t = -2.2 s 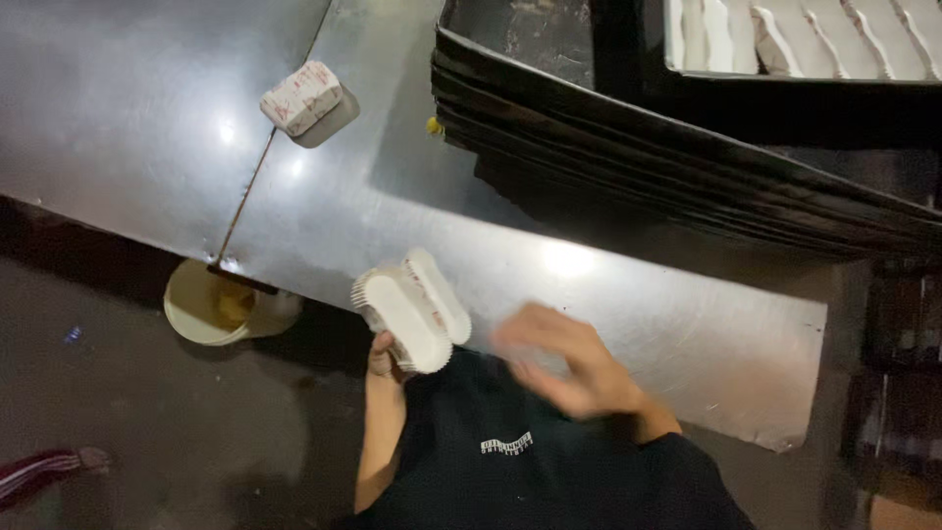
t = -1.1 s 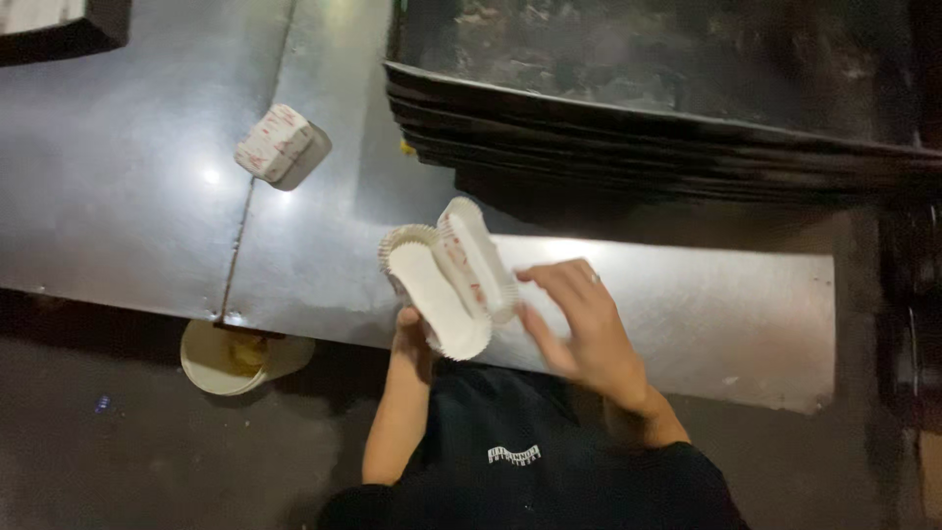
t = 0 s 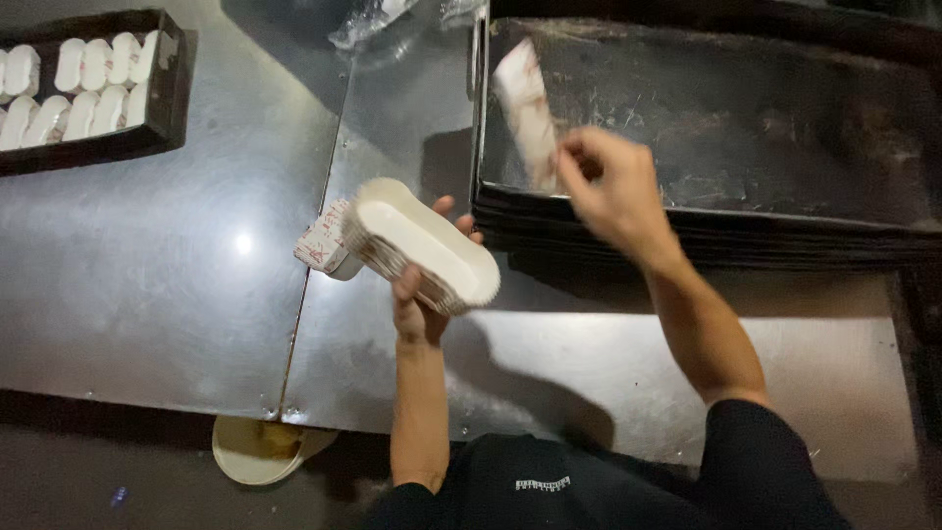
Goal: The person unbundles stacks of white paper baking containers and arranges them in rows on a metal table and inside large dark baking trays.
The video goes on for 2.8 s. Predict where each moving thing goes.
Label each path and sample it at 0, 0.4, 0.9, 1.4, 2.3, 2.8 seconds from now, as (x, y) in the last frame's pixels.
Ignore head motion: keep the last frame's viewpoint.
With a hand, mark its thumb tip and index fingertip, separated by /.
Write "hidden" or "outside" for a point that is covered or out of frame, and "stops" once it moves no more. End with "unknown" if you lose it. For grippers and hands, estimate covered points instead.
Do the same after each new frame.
stack of white paper baking cups with red print: (421, 247) (435, 175) (484, 115) (570, 93) (615, 83) (648, 92)
white paper baking cup: (527, 115) (558, 113) stops
white paper baking cup: hidden hidden (643, 78) (678, 129) stops
left hand: (426, 284)/(421, 202) (457, 189)/(432, 148) (522, 132)/(504, 103) (592, 88)/(570, 59) (633, 55)/(610, 33) (673, 67)/(645, 48)
right hand: (557, 164)/(554, 162) (540, 153)/(527, 144) (622, 120)/(612, 130) (611, 108)/(601, 112) (688, 85)/(688, 91) (703, 97)/(683, 96)

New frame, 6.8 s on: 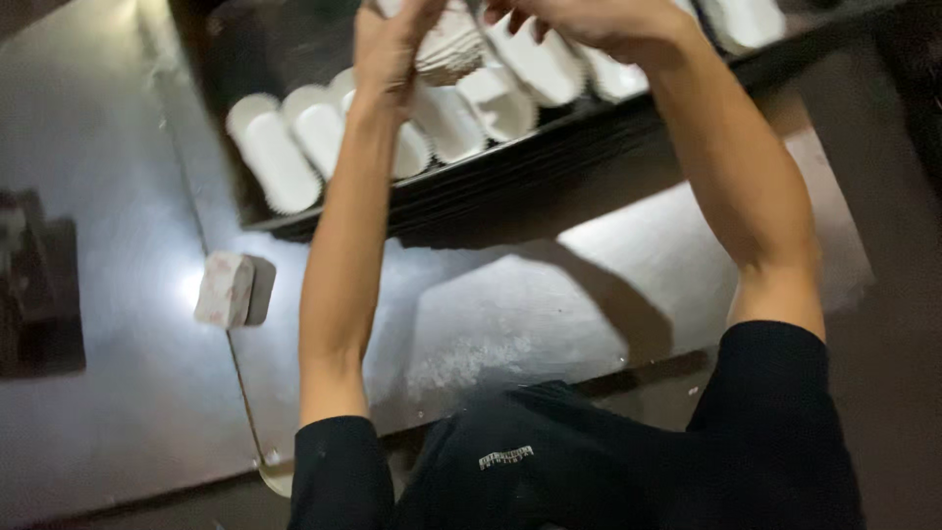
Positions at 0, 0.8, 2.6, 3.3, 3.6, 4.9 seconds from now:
stack of white paper baking cups with red print: (439, 37) (247, 90) (348, 21) (371, 23) (382, 17) (224, 157)
white paper baking cup: hidden (367, 34) hidden (247, 39) stops
white paper baking cup: hidden hidden outside (412, 12) stops
left hand: outside (218, 49)/(211, 49) outside outside outside (293, 181)/(218, 122)
right hand: outside/(498, 14) (356, 5)/(362, 13) outside unknown

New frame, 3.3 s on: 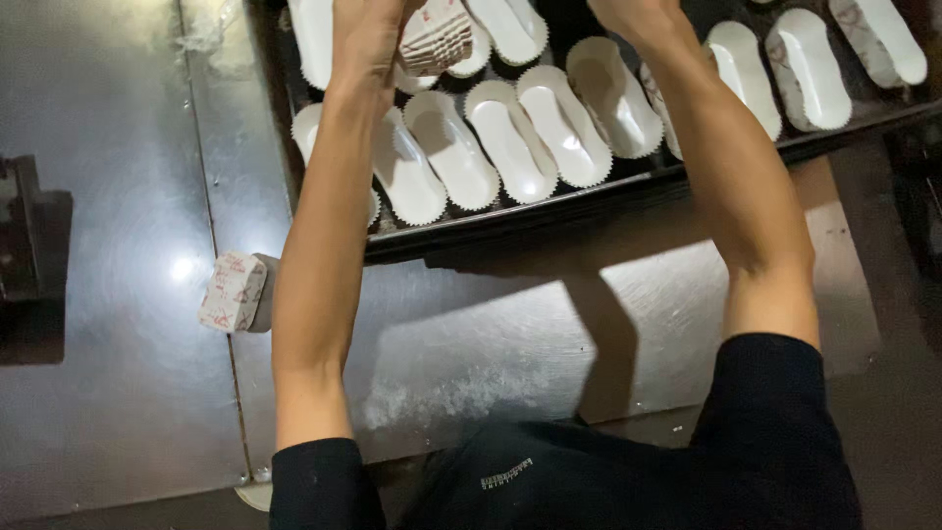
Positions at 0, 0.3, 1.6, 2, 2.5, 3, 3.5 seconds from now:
stack of white paper baking cups with red print: (434, 35) (450, 31) (301, 150) (494, 312) (455, 324) (409, 231) (423, 146)
white paper baking cup: hidden hidden hidden hidden (492, 312) (485, 169) (490, 193)
left hand: outside outside (367, 180)/(296, 116) (527, 332)/(513, 290) (480, 339)/(465, 309) (442, 246)/(418, 219) (453, 152)/(429, 130)

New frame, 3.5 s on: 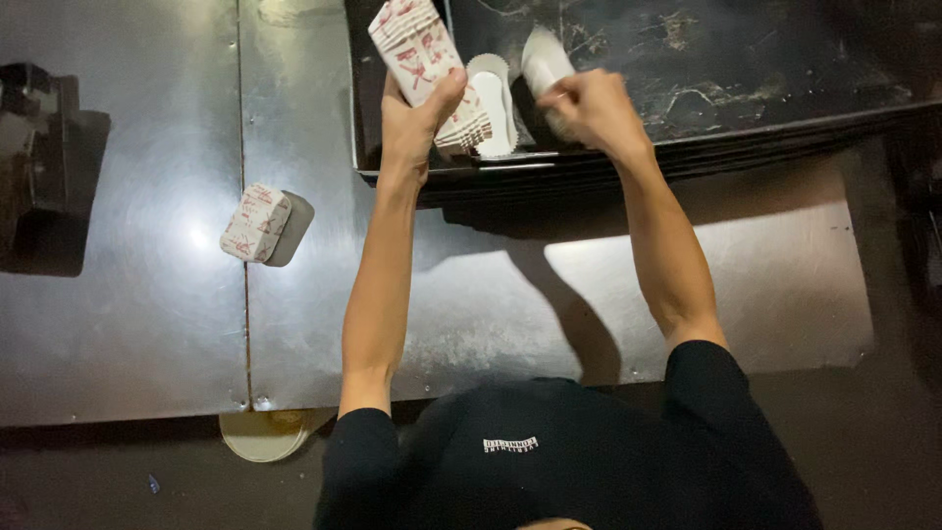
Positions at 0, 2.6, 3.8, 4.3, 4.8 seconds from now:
stack of white paper baking cups with red print: (430, 74) (638, 89) (742, 49) (729, 43) outside
white paper baking cup: (549, 77) (501, 124) stops
left hand: (459, 81)/(437, 60) (644, 47)/(629, 60) (794, 41)/(757, 19) (771, 44)/(737, 22) outside

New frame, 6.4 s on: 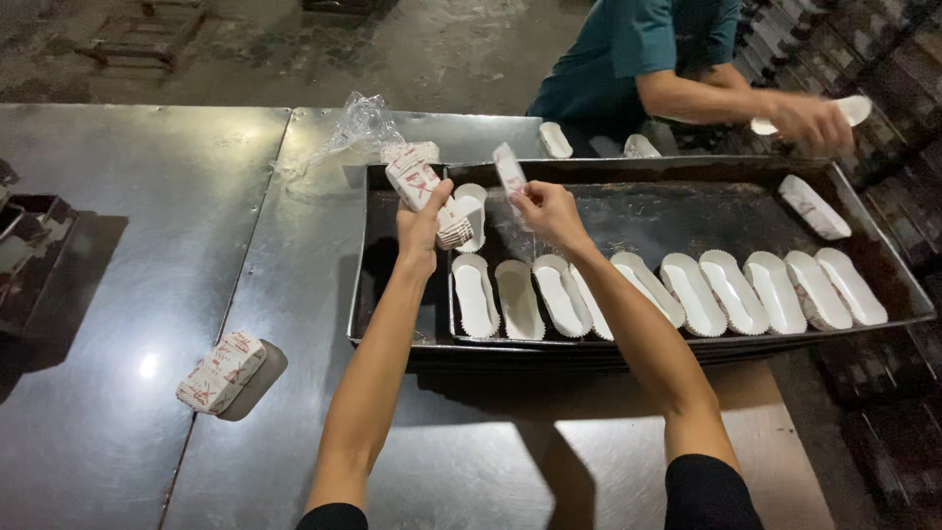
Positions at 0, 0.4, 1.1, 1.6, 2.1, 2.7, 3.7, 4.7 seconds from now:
stack of white paper baking cups with red print: (428, 199) (467, 189) (471, 185) (460, 170) (516, 173) (504, 202) (447, 519) outside
white paper baking cup: (512, 177) (500, 231) (500, 231) (500, 231) (500, 231) (500, 231) hidden hidden
white paper baking cup: hidden hidden (561, 196) (592, 200) (592, 200) (592, 200) hidden hidden
white paper baking cup: hidden hidden hidden (578, 149) (600, 166) (634, 192) hidden hidden
left hand: (448, 186)/(436, 181) (487, 182)/(476, 178) (477, 176)/(473, 171) (472, 163)/(465, 159) (523, 172)/(520, 163) (515, 206)/(513, 193) outside/(454, 505) outside
right hand: (505, 200)/(507, 208) (493, 208)/(491, 220) (525, 196)/(525, 196) (573, 174)/(569, 179) (548, 195)/(547, 205) (591, 218)/(580, 203) outside outside

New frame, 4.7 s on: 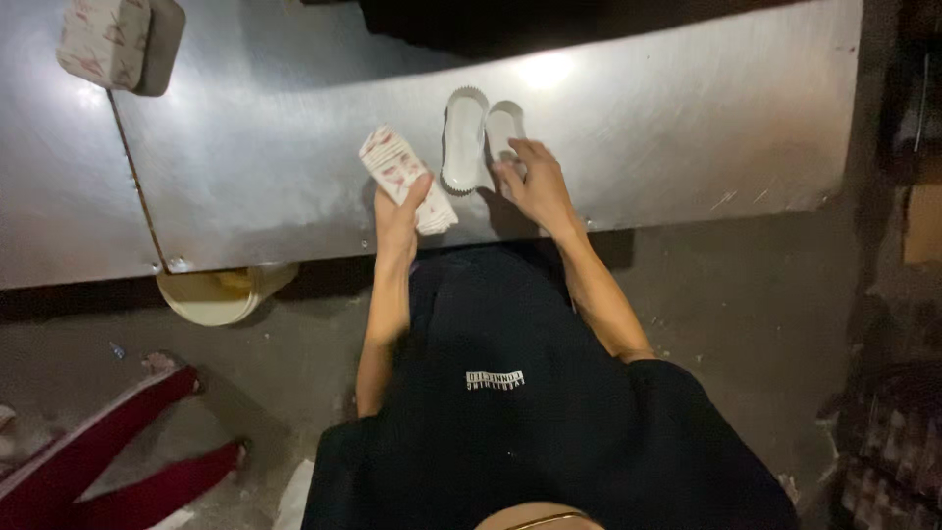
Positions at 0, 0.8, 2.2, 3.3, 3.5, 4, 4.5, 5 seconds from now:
stack of white paper baking cups with red print: (408, 180) (448, 173) (334, 133) (330, 142) (330, 142) (369, 160) (368, 173) (395, 171)
white paper baking cup: (506, 141) (488, 158) (488, 158) outside outside hidden hidden hidden
white paper baking cup: hidden (530, 158) (530, 158) outside outside hidden hidden hidden
white paper baking cup: hidden hidden (557, 150) outside outside hidden hidden hidden
white paper baking cup: hidden hidden (611, 150) outside outside hidden hidden hidden
white paper baking cup: hidden hidden hidden hidden hidden hidden (415, 149) (447, 116)
left hand: (423, 184)/(410, 167) (469, 178)/(457, 159) (352, 144)/(293, 134) outside (238, 39)/(206, 30) (377, 156)/(379, 143) (387, 166)/(380, 159) (407, 162)/(409, 155)
right hand: (503, 161)/(513, 162) (490, 184)/(491, 181) (538, 175)/(595, 138) outside outside (400, 189)/(399, 144) (432, 180)/(436, 181) (443, 178)/(447, 184)

